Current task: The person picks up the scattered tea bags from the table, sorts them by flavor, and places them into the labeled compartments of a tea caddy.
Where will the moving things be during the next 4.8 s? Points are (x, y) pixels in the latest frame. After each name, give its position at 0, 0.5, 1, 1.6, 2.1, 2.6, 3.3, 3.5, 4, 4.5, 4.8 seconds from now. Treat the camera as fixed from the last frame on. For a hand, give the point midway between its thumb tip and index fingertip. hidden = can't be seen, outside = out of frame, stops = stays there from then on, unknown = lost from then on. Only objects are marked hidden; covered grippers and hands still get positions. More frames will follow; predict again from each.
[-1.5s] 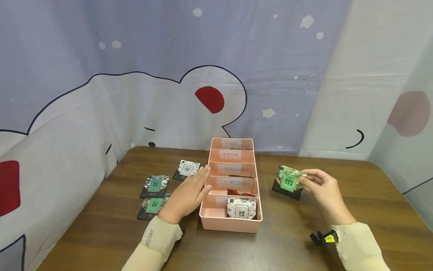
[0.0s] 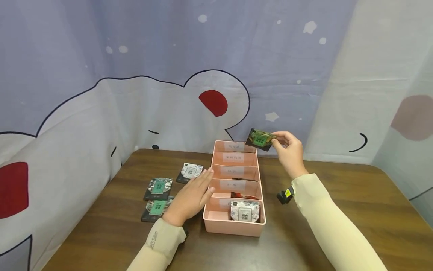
light green tea bag: (260, 139) (248, 138) (248, 141) (246, 144) (245, 150) hidden hidden hidden hidden hidden hidden
right hand: (269, 137) (256, 136) (256, 138) (253, 139) (253, 147) (253, 149) (256, 166) (256, 172) (254, 181) (252, 187) (252, 187)

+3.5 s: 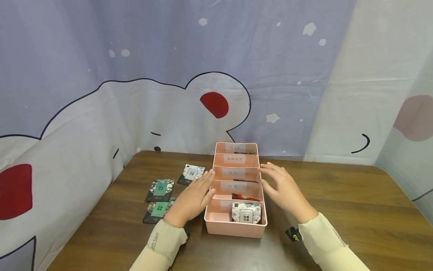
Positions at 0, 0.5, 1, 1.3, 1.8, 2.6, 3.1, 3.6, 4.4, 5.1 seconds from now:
right hand: (257, 173) (255, 182) (253, 188) (253, 188) unknown

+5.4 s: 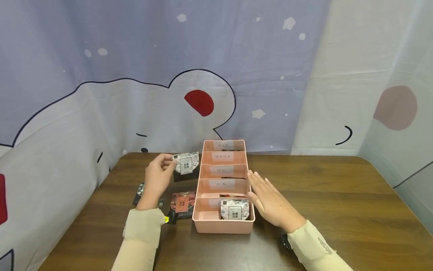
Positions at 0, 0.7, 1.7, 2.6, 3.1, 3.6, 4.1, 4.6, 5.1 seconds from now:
white patterned tea bag: (186, 166) (199, 166) (229, 196) (227, 211) stops
left hand: (174, 159) (184, 158) (213, 185) (213, 190) (194, 175) (176, 179) (174, 189) (174, 191) (179, 194)

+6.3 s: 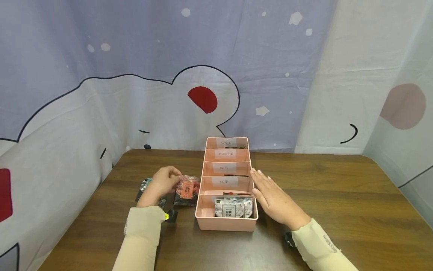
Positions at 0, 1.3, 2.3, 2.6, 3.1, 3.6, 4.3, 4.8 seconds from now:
red tea bag: (187, 190) (188, 160) (216, 171) (223, 178) (234, 186) (234, 193) stops
left hand: (179, 176) (175, 150) (203, 162) (211, 169) (218, 178) (222, 185) (193, 164) (165, 162)

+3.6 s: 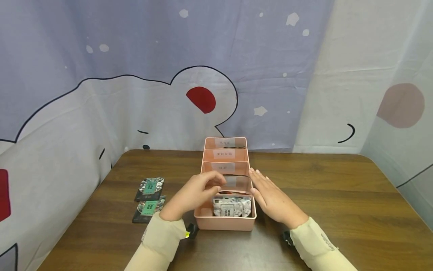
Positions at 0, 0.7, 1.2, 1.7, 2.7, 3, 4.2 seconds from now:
dark green floral tea bag: (150, 188) (150, 188) (150, 188) (150, 188) (154, 188) (154, 188) (159, 182)
left hand: (220, 185) (192, 164) (163, 162) (146, 172) (145, 182) (144, 182) (149, 172)

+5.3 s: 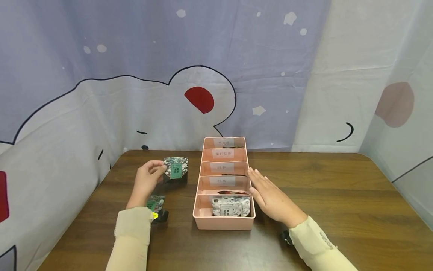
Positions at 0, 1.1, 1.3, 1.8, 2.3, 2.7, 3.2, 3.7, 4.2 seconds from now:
dark green floral tea bag: (175, 170) (185, 154) (190, 152) (207, 149) (215, 145) (221, 152) (219, 161) stops
left hand: (164, 165) (170, 154) (175, 153) (193, 148) (202, 145) (208, 151) (209, 154) (198, 147) (168, 155)

